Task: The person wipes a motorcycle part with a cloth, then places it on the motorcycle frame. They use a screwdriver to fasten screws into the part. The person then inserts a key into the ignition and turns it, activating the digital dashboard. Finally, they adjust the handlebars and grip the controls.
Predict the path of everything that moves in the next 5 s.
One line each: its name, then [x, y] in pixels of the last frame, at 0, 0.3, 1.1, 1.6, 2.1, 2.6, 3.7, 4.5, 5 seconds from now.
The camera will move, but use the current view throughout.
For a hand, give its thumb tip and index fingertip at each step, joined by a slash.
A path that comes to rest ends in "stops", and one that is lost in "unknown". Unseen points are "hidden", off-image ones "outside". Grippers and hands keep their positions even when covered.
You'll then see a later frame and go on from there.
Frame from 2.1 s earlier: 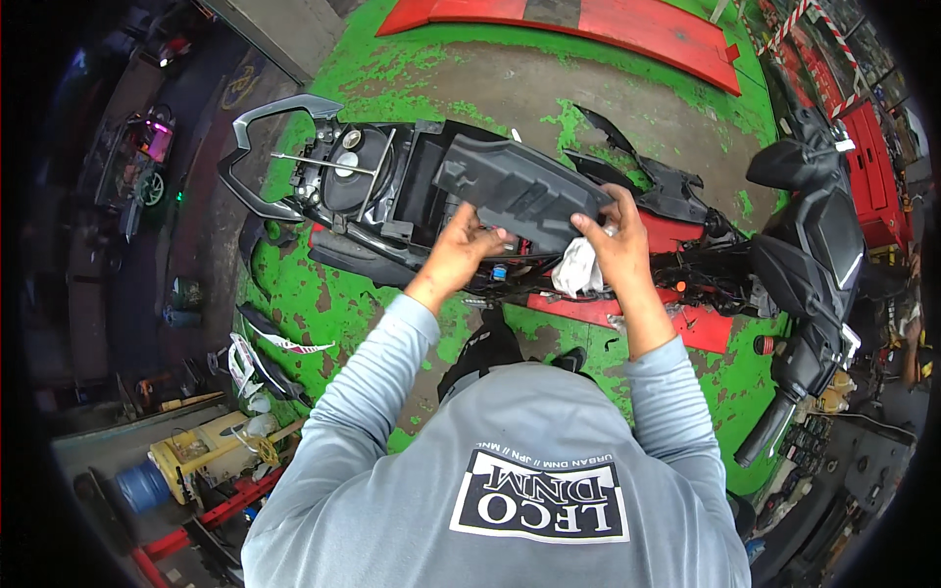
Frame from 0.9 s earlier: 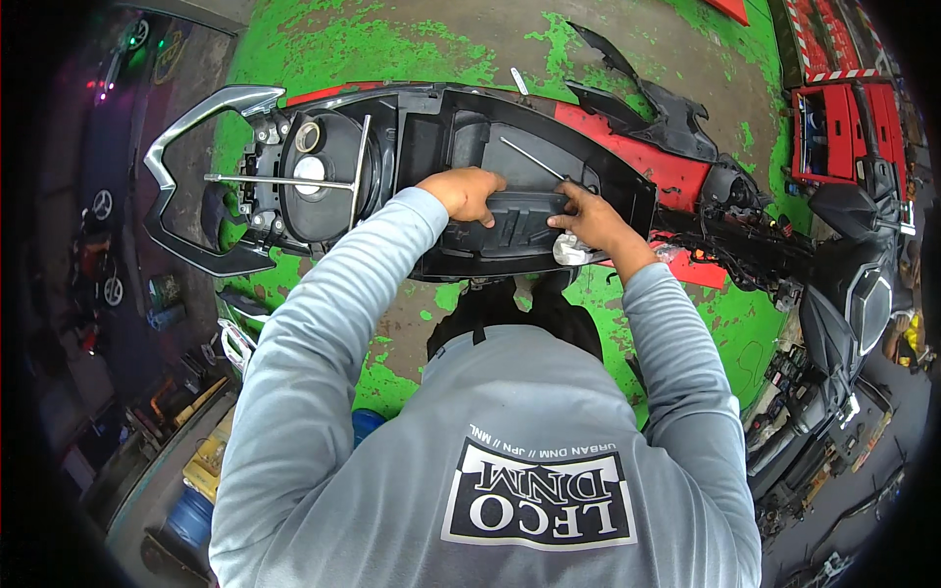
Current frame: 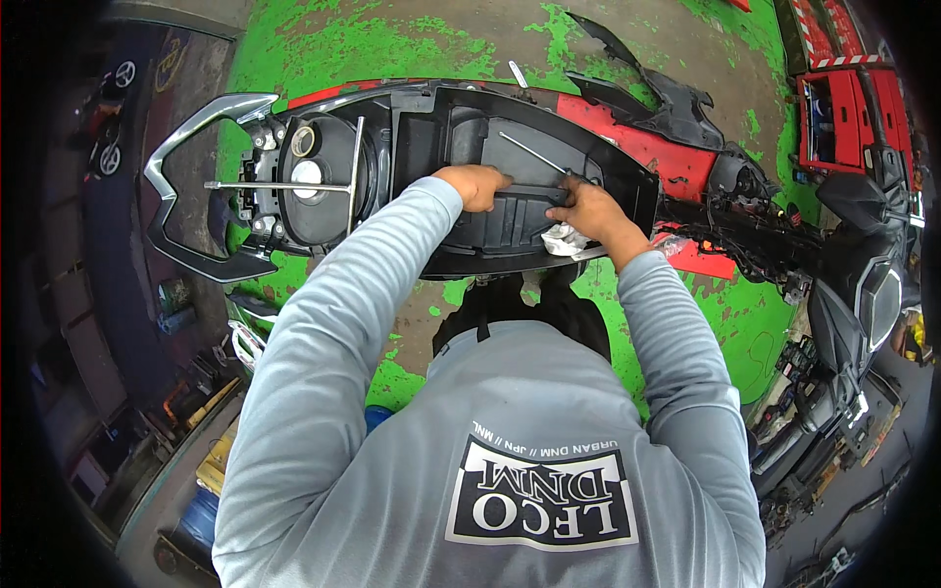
black plastic cover panel: [515, 218] [511, 218] [525, 220] [531, 218] [525, 219] [535, 220] [492, 225] [492, 225] hidden
white cloth rag: [566, 240] [568, 238] [612, 288] [602, 295] [613, 302] [655, 303] [294, 164] [275, 207] [275, 207]
long screwdriver with dark handle: [547, 163] [547, 163] [547, 163] [547, 163] [547, 163] [547, 163] [568, 159] [590, 125] [329, 337]
left hand: [489, 211]/[506, 181] [485, 209]/[505, 182] [499, 226]/[503, 193] [518, 233]/[541, 209] [521, 235]/[542, 205] [519, 229]/[532, 198] [297, 191]/[276, 165] [368, 415]/[332, 416] [460, 551]/[445, 565]
right hand: [552, 214]/[565, 190] [554, 210]/[560, 187] [606, 252]/[607, 224] [601, 258]/[606, 226] [621, 262]/[628, 238] [687, 283]/[682, 293] [576, 204]/[590, 193] [600, 153]/[579, 109] [355, 447]/[342, 426]

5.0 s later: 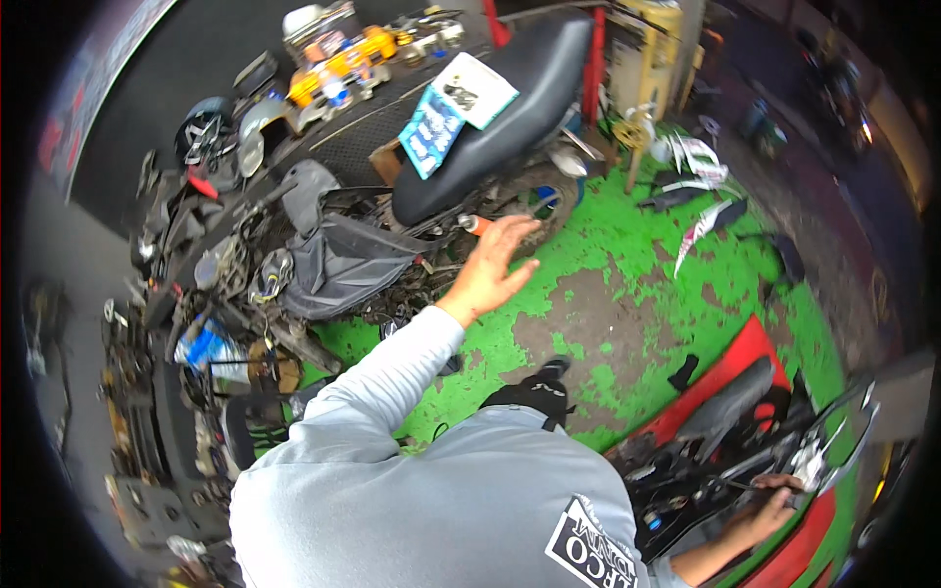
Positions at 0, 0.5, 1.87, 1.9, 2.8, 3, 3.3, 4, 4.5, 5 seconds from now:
long screwdriver with dark handle: [791, 500] [661, 346] hidden hidden hidden hidden hidden [667, 350] [658, 249] [709, 371]
small metal screw: hidden hidden hidden hidden hidden hidden hidden hidden [561, 122] [695, 235]
left hand: [534, 265]/[535, 226] [425, 111]/[424, 106] [472, 116]/[471, 113] [472, 115]/[471, 113] [457, 85]/[463, 85] [458, 95]/[457, 97] [459, 108]/[457, 106] [456, 71]/[464, 69] [558, 125]/[568, 121] [690, 228]/[697, 230]
right hand: [785, 489]/[787, 477] [643, 338]/[650, 336] [627, 385]/[634, 384] [627, 385]/[634, 384] [626, 392]/[634, 390] [625, 395]/[634, 393] [628, 406]/[636, 403] [651, 332]/[663, 331] [694, 243]/[721, 251] [738, 430]/[749, 444]

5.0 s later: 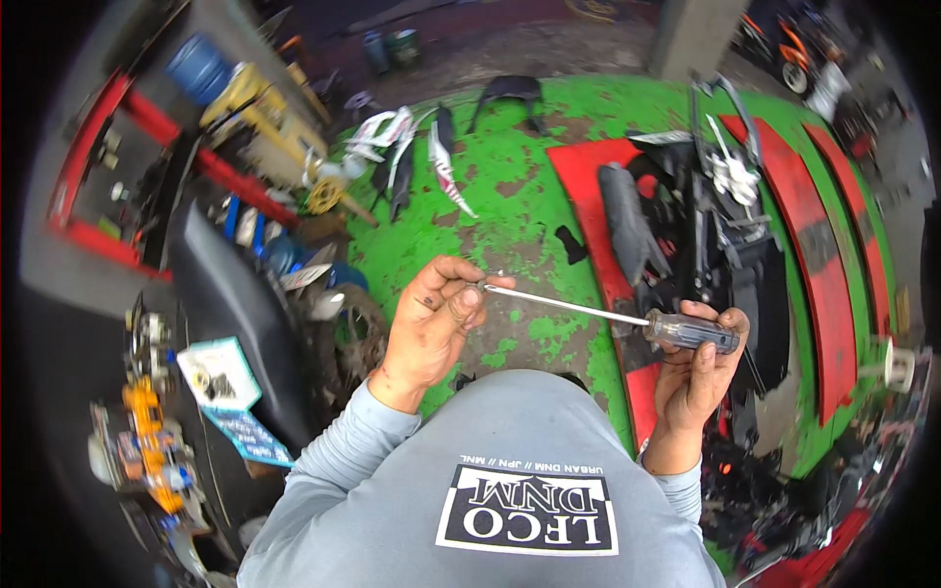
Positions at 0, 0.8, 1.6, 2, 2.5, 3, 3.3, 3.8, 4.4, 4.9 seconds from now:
long screwdriver with dark handle: [625, 319] [794, 391] [772, 357] [773, 346] hidden hidden hidden hidden hidden hidden
small metal screw: [481, 287] [754, 335] [716, 345] [718, 342] hidden hidden hidden hidden hidden hidden
left hand: [470, 292]/[475, 276] [749, 333]/[756, 331] [716, 336]/[717, 348] [715, 335]/[716, 344] [727, 348]/[724, 341] [727, 353]/[725, 347] stops
right hand: [710, 347]/[723, 316] [788, 418]/[806, 428] [770, 359]/[779, 363] [769, 347]/[779, 350] [769, 334]/[777, 337] [764, 337]/[767, 337] [768, 335]/[773, 333] [764, 341]/[767, 347] [761, 345]/[769, 347] [764, 350]/[766, 347]

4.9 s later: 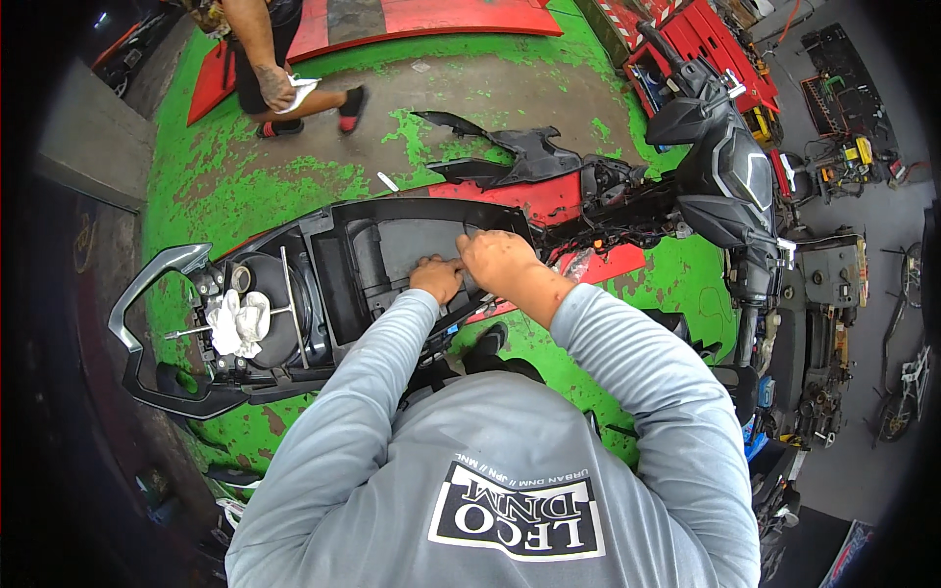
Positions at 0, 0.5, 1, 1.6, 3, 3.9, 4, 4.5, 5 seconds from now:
small metal screw: hidden hidden [389, 258] [377, 283] [398, 288] hidden hidden hidden hidden
left hand: [459, 275]/[455, 265] [409, 256]/[420, 250] [390, 263]/[395, 254] [372, 287]/[372, 277] [397, 296]/[404, 287] [372, 289]/[373, 284] [369, 293]/[370, 286] [371, 283]/[370, 280] [374, 303]/[365, 291]
right hand: [477, 264]/[472, 252] [470, 269]/[475, 257] [476, 275]/[473, 265] [469, 272]/[478, 256] [549, 319]/[545, 288] [412, 291]/[401, 285] [410, 290]/[399, 284] [404, 288]/[392, 282] [353, 303]/[373, 265]

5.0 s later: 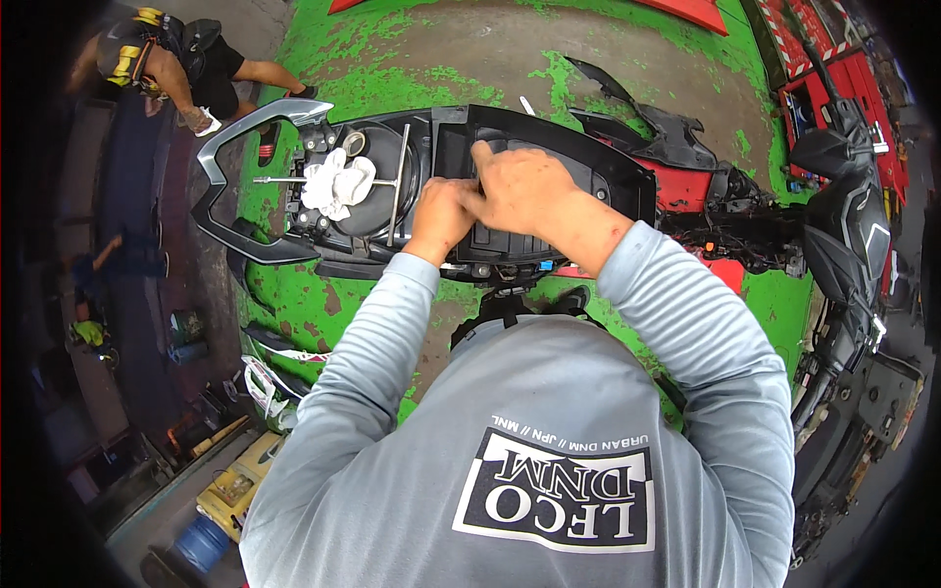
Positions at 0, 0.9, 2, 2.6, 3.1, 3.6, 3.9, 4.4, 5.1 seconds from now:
long screwdriver with dark handle: hidden hidden hidden hidden hidden hidden hidden [648, 254] [695, 291]
left hand: [481, 210]/[476, 196] [479, 213]/[481, 181] [488, 207]/[488, 176] [494, 203]/[494, 150] [497, 198]/[499, 157] [497, 198]/[504, 170] [489, 200]/[499, 172] [498, 208]/[500, 182] [352, 204]/[343, 171]
right hand: [464, 196]/[496, 168] [460, 211]/[472, 183] [477, 191]/[495, 169] [501, 201]/[496, 177] [512, 200]/[520, 181] [493, 196]/[514, 187] [509, 191]/[531, 177] [657, 303]/[655, 283] [693, 291]/[686, 283]

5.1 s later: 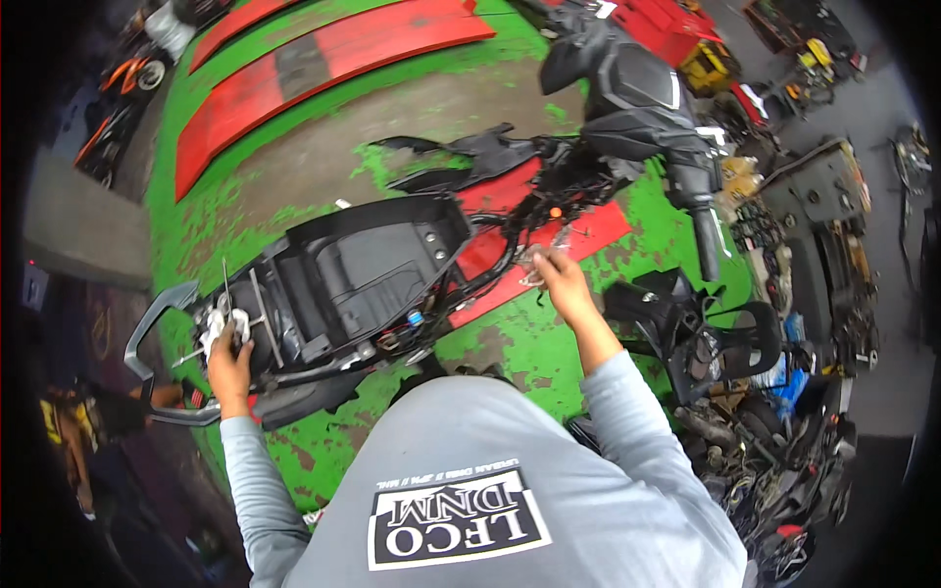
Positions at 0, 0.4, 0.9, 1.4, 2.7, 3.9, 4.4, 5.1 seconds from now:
white cloth rag: [222, 326] [221, 325] [202, 330] hidden hidden hidden hidden hidden
long screwdriver with dark handle: [541, 256] [557, 333] [568, 393] [573, 431] hidden [724, 279] [782, 181] [820, 108]
left hand: [247, 346]/[230, 323] [247, 339]/[228, 317] [229, 305]/[199, 308] [256, 250]/[225, 252] [590, 349]/[591, 348] [589, 269]/[581, 266] [648, 197]/[640, 194] [670, 148]/[660, 144]
right hand: [537, 257]/[532, 256] [587, 230]/[580, 234] [569, 446]/[567, 448] [573, 431]/[570, 431] [579, 436]/[575, 436] [723, 272]/[720, 275] [783, 177]/[777, 181] [821, 105]/[822, 109]

